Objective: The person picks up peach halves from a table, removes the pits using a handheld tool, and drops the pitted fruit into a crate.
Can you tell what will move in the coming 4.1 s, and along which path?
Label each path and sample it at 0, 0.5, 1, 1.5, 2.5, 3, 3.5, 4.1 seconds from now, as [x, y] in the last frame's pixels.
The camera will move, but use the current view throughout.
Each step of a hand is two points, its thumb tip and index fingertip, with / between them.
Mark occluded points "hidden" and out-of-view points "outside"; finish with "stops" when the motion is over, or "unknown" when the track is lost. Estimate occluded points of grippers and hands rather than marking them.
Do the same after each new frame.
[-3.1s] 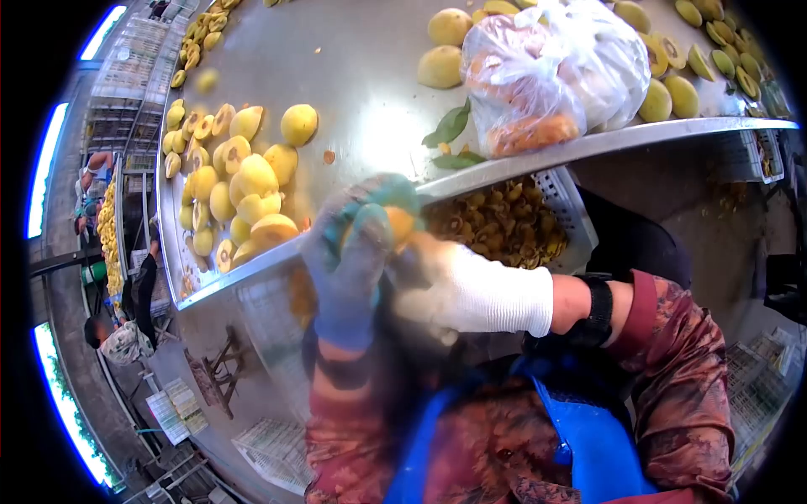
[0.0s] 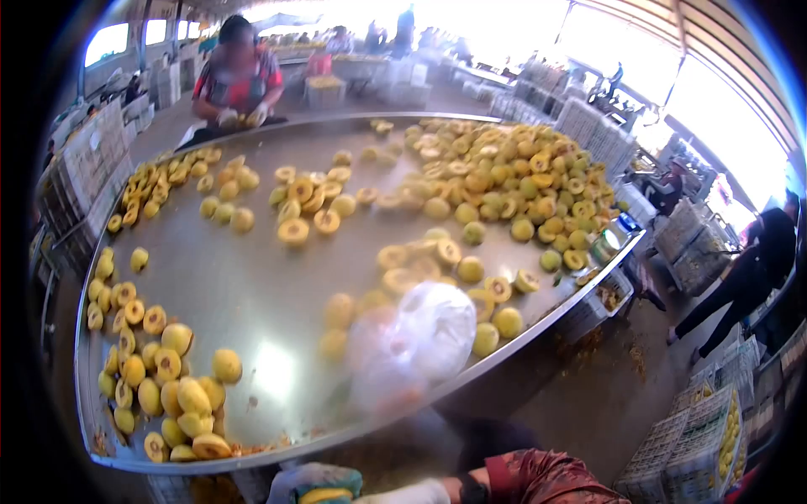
black-handled pitting tool: hidden [331, 497] [337, 459] [330, 458] [318, 456] [328, 448] [328, 454] [330, 473]
yellow peach half: [325, 495] [304, 467] [279, 455] [182, 498] hidden hidden hidden hidden
yellow peach half: [211, 446] [211, 446] [211, 446] [211, 446] [225, 431] [299, 434] [306, 441] [317, 453]
left hand: outside/[348, 480] [317, 470]/[316, 444] [233, 440]/[272, 419] [154, 489]/[157, 462] [222, 440]/[208, 415] [288, 435]/[275, 417] [312, 444]/[293, 415] [306, 438]/[316, 426]
right hand: outside outside [340, 473]/[323, 453] [373, 465]/[363, 458] [317, 484]/[311, 456] [324, 464]/[328, 441] [327, 448]/[326, 451] [333, 487]/[329, 467]

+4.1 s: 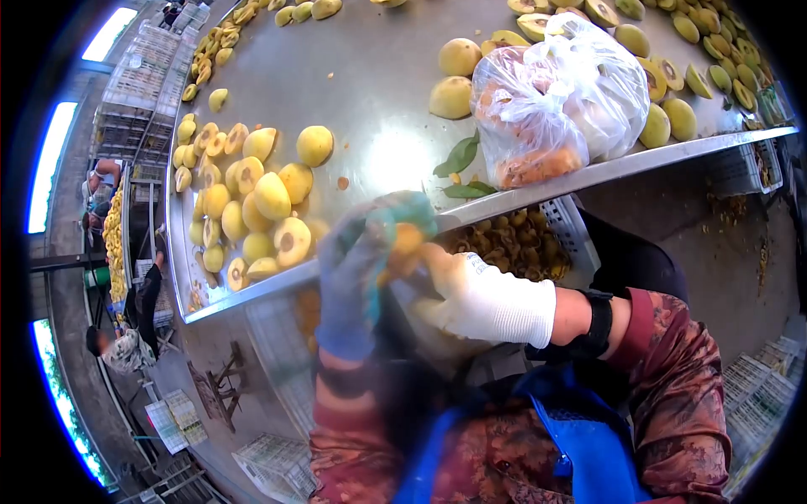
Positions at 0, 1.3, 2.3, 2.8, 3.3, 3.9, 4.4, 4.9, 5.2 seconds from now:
black-handled pitting tool: [419, 280] [424, 303] [445, 290] [428, 281] hidden hidden hidden [410, 245] [407, 250]
yellow peach half: [402, 248] [402, 261] [370, 244] [406, 249] [282, 298] hidden hidden hidden hidden
yellow peach half: [291, 241] [291, 241] [291, 241] [291, 241] [291, 241] [304, 236] [306, 220] [362, 225] [371, 230]
left hand: [376, 221]/[402, 203] [403, 250]/[422, 231] [302, 213]/[368, 188] [352, 223]/[408, 201] [263, 282]/[267, 257] [310, 238]/[291, 222] [250, 214]/[287, 181] [303, 216]/[345, 179] [343, 228]/[350, 197]
right hand: [417, 304]/[421, 270] [421, 347]/[438, 344] [447, 310]/[446, 277] [434, 302]/[436, 274] [494, 288]/[482, 277] [426, 319]/[415, 281] [404, 285]/[397, 238] [403, 272]/[416, 237] [403, 275]/[414, 242]

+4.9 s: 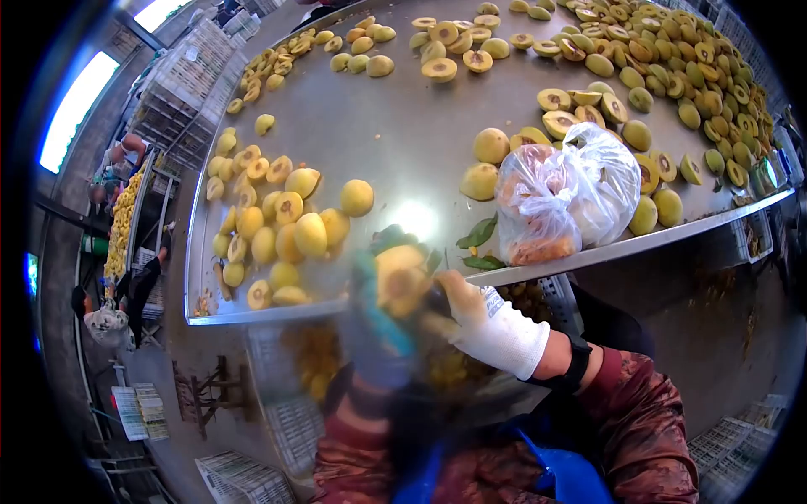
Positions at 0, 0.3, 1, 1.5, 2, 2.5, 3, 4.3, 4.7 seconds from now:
black-handled pitting tool: [436, 299] [433, 302] [427, 328] [431, 344] [435, 349] [437, 355] [436, 356] hidden [441, 343]
yellow peach half: [401, 277] [407, 281] [411, 296] [433, 305] [436, 310] [434, 316] [435, 317] hidden hidden
left hand: [365, 261]/[395, 238] [391, 277]/[396, 254] [396, 301]/[390, 274] [412, 287]/[436, 275] [418, 299]/[438, 287] [425, 315]/[439, 295] [428, 312]/[441, 291] [312, 261]/[277, 230] [288, 229]/[294, 213]
right hand: [429, 319]/[442, 293] [427, 321]/[439, 297] [423, 350]/[428, 319] [423, 369]/[426, 348] [423, 378]/[426, 368] [426, 388]/[441, 383] [437, 384]/[450, 390] [483, 351]/[471, 340] [453, 359]/[448, 336]

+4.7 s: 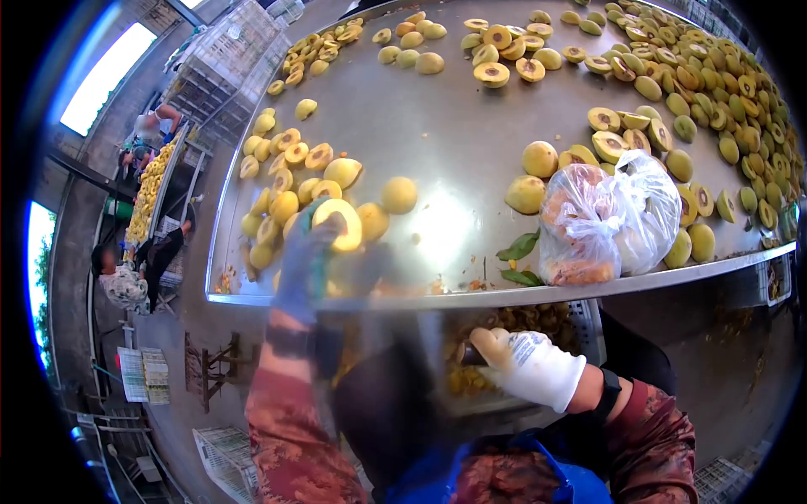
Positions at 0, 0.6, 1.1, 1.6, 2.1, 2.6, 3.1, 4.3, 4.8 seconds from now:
black-handled pitting tool: [472, 354] [478, 316] [475, 327] [472, 326] [470, 339] [485, 312] [490, 302] [467, 348] [468, 343]
yellow peach half: [337, 224] [446, 293] [456, 304] [450, 301] [450, 308] [447, 289] [452, 274] [455, 307] [444, 298]
left hand: [327, 220]/[334, 204] [402, 265]/[441, 247] [467, 308]/[441, 263] [453, 306]/[431, 261] [442, 311]/[434, 280] [403, 274]/[433, 236] [402, 264]/[438, 241] [422, 304]/[439, 268] [412, 303]/[415, 277]
right hand: [481, 372]/[479, 348] [471, 333]/[482, 310] [471, 347]/[479, 321] [465, 340]/[471, 319] [462, 356]/[468, 329] [464, 324]/[470, 304] [478, 316]/[492, 293] [456, 370]/[466, 343] [459, 367]/[453, 334]

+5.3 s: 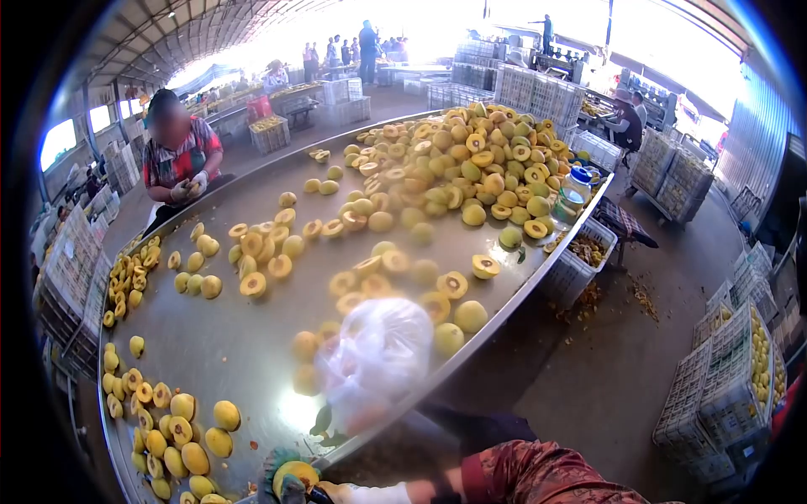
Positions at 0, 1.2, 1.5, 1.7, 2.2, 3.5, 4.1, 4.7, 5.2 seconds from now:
black-handled pitting tool: [318, 495] outside outside outside outside [349, 502] [312, 499] [311, 479] [316, 485]
yellow peach half: [295, 478] [304, 487] [306, 492] [303, 493] [288, 491] hidden hidden hidden hidden
yellow peach half: [214, 499] [214, 499] [214, 499] [214, 499] [214, 499] [214, 499] [227, 474] [286, 473] [291, 480]
left hand: [293, 481]/[278, 468] [302, 486]/[297, 472] [303, 489]/[297, 478] [302, 490]/[297, 477] [274, 493]/[286, 473] outside [218, 476]/[212, 459] [258, 464]/[272, 449] [264, 473]/[276, 457]
right hand: outside outside outside outside outside [370, 499]/[361, 496] outside/[307, 495] [314, 495]/[310, 471] [324, 499]/[309, 477]

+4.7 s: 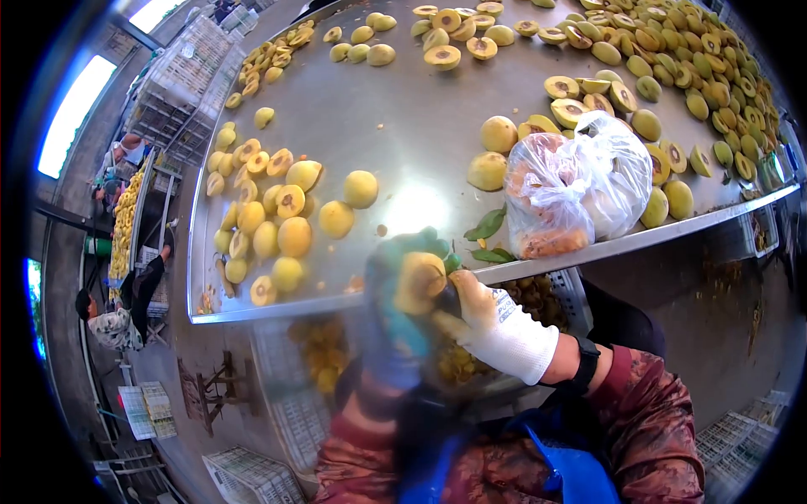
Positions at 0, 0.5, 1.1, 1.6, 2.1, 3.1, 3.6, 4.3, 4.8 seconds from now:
black-handled pitting tool: [446, 299] [446, 308] [435, 320] [431, 319] [444, 321] [447, 350] [448, 342] stops
yellow peach half: [420, 281] [422, 291] [419, 296] [417, 291] [436, 290] [442, 316] [444, 309] [435, 294] [434, 284]
left hand: [393, 259]/[418, 241] [394, 274]/[418, 255] [409, 287]/[397, 260] [420, 288]/[403, 253] [406, 262]/[434, 254] [439, 293]/[447, 287] [428, 279]/[448, 282] [417, 263]/[439, 259] [409, 257]/[441, 245]
right hand: [439, 322]/[450, 286] [444, 330]/[443, 294] [431, 332]/[434, 309] [431, 333]/[434, 310] [438, 344]/[445, 329] [435, 380]/[455, 385] [444, 370]/[462, 382] [434, 361]/[434, 342] [432, 358]/[433, 342]

